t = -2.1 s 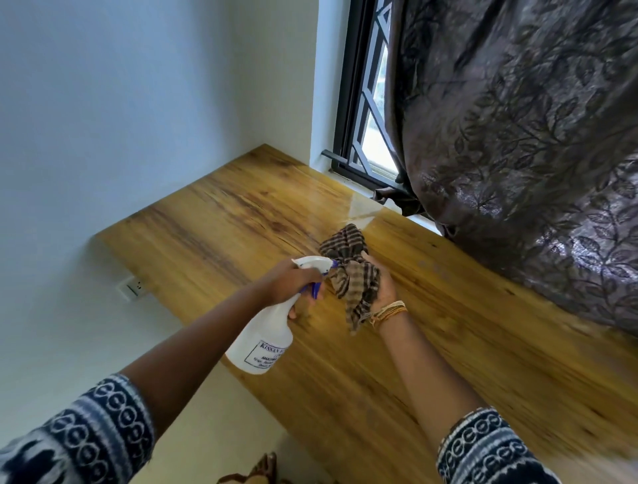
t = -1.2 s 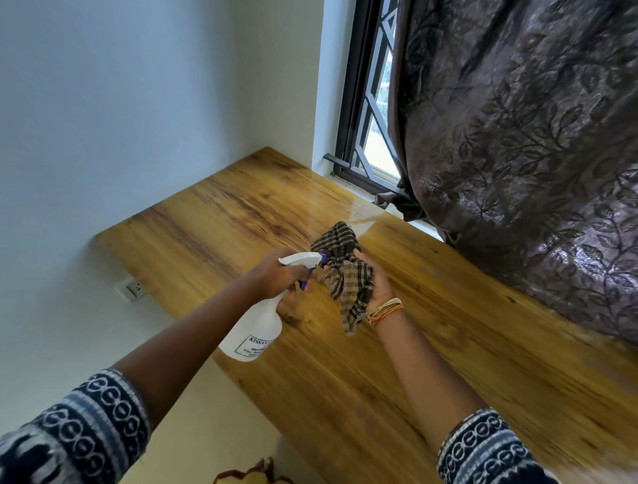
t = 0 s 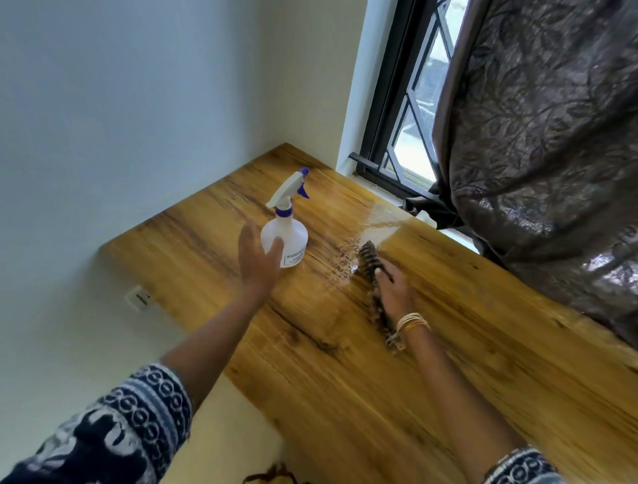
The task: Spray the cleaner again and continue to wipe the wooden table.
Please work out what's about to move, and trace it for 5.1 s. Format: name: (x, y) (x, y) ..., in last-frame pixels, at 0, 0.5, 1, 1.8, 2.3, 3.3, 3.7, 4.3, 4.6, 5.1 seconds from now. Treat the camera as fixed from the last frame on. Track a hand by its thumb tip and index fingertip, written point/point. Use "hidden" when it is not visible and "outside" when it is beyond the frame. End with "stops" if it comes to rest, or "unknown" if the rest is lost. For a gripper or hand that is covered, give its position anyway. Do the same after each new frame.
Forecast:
brown checked cloth: (375, 284) (420, 268) (351, 333) (386, 241) (337, 301) (444, 262) (335, 321) (253, 369) (317, 285) (307, 314)
left hand: (285, 248)/(268, 233) (329, 328)/(317, 293) (327, 327)/(317, 292) (327, 325)/(317, 292) (326, 326)/(311, 296) (324, 325)/(317, 297) (234, 357)/(219, 330) (229, 367)/(219, 334) stops
right hand: (370, 276)/(366, 265) (429, 291)/(418, 273) (376, 352)/(356, 334) (406, 258)/(395, 241) (360, 323)/(339, 308) (432, 278)/(431, 258) (359, 344)/(339, 327) (262, 418)/(247, 390) (340, 299)/(327, 281) (317, 349)/(303, 327)

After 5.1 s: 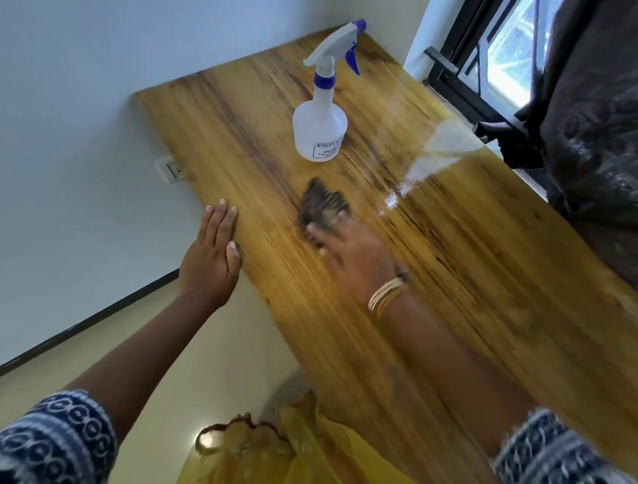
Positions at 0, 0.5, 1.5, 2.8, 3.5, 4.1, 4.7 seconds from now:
brown checked cloth: (324, 211) (446, 160) (505, 272) (521, 263) (497, 270) (476, 359) (466, 421)
left hand: (234, 238)/(231, 209) (233, 239)/(231, 208) (333, 328)/(330, 286) (330, 327)/(333, 286) (428, 282)/(434, 262) (448, 283)/(456, 259) (459, 324)/(470, 306)
right hand: (326, 248)/(317, 223) (437, 185)/(440, 166) (473, 291)/(491, 271) (513, 291)/(514, 263) (522, 303)/(512, 276) (524, 385)/(501, 358) outside/(455, 465)

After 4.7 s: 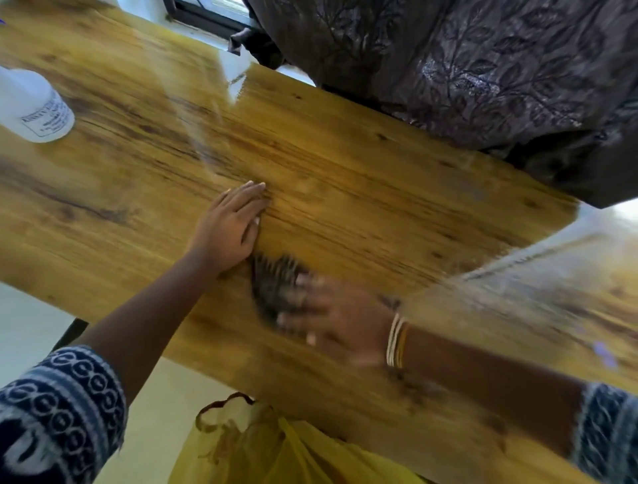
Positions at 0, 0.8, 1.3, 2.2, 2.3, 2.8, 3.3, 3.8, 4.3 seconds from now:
brown checked cloth: (282, 289) (306, 335) (451, 175) (406, 198) (376, 218) (528, 184) (379, 154) (559, 207) (425, 138)
left hand: (254, 219)/(263, 199) (272, 243)/(282, 219) (271, 240)/(284, 218) (351, 222)/(351, 200) (347, 221)/(348, 199) (350, 222)/(349, 195) stops
right hand: (314, 344)/(286, 327) (335, 394)/(309, 370) (437, 197)/(437, 176) (392, 241)/(385, 217) (369, 263)/(363, 235) (515, 206)/(529, 189) (379, 192)/(368, 167) (483, 193)/(500, 178) (418, 172)/(415, 147)

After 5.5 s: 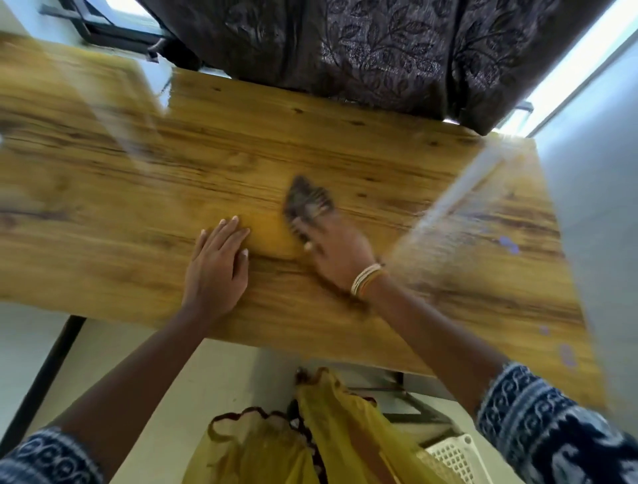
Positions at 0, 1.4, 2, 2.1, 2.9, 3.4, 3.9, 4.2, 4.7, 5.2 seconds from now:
brown checked cloth: (307, 206) (383, 190) (452, 268) (444, 268) (394, 268) (570, 301) (549, 214) (440, 197) (432, 148) (531, 135)
left hand: (242, 251)/(244, 231) (181, 274)/(183, 246) (238, 318)/(236, 285) (245, 316)/(242, 283) (358, 300)/(354, 272) (419, 261)/(413, 229) (411, 219)/(414, 197) (414, 199)/(413, 180) (412, 194)/(412, 173) (410, 194)/(412, 172)
right hand: (309, 241)/(301, 214) (361, 205)/(374, 186) (434, 291)/(449, 269) (403, 283)/(421, 260) (383, 314)/(385, 283) (527, 311)/(556, 303) (525, 234)/(536, 222) (442, 230)/(437, 207) (436, 172)/(429, 155) (503, 148)/(529, 138)

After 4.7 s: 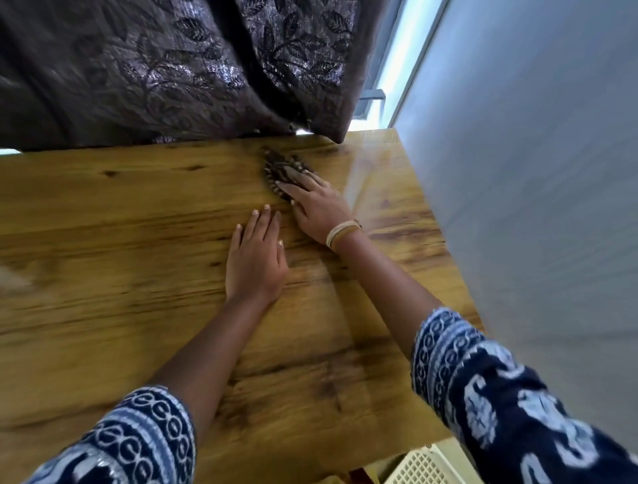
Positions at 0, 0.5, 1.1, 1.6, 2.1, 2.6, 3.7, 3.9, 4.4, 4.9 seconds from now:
brown checked cloth: (287, 175) (387, 128) (305, 141) (378, 127) (417, 195) (487, 350) (452, 288) (291, 229) (337, 170) (79, 220)
left hand: (276, 240)/(271, 212) (275, 240)/(271, 211) (275, 241)/(272, 213) (275, 240)/(271, 212) (275, 238)/(272, 210) (287, 317)/(305, 295) (116, 327)/(115, 294) (115, 329)/(114, 294) (113, 332)/(113, 300) (113, 333)/(115, 301)
right hand: (299, 201)/(289, 181) (365, 149)/(388, 130) (296, 162)/(295, 149) (366, 144)/(370, 134) (393, 213)/(415, 198) (455, 369)/(483, 353) (419, 301)/(445, 287) (258, 263)/(283, 233) (332, 197)/(339, 175) (101, 262)/(87, 239)

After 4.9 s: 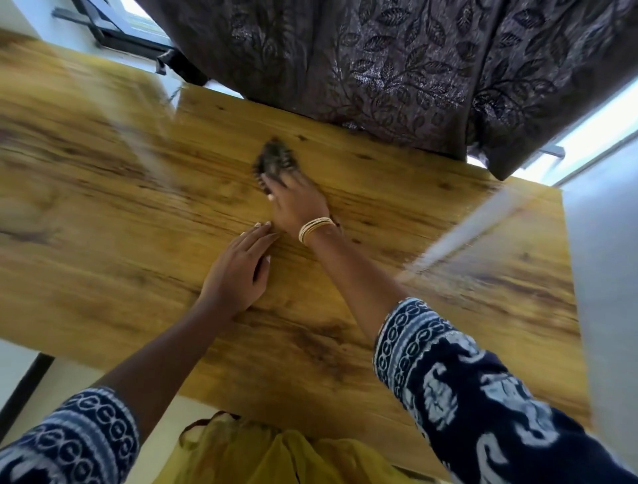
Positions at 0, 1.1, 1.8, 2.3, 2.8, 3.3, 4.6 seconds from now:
brown checked cloth: (275, 165) hidden (527, 174) (428, 146) (324, 117) hidden (120, 67)
left hand: (268, 257)/(275, 234) (365, 174)/(367, 157) (364, 173)/(368, 156) (309, 158)/(314, 143) (217, 131)/(226, 123) (110, 100)/(95, 75) (86, 89)/(65, 67)
right hand: (275, 202)/(270, 180) (445, 155)/(450, 162) (516, 183)/(513, 190) (402, 148)/(406, 149) (307, 121)/(312, 122) (190, 82)/(202, 80) (109, 62)/(102, 52)

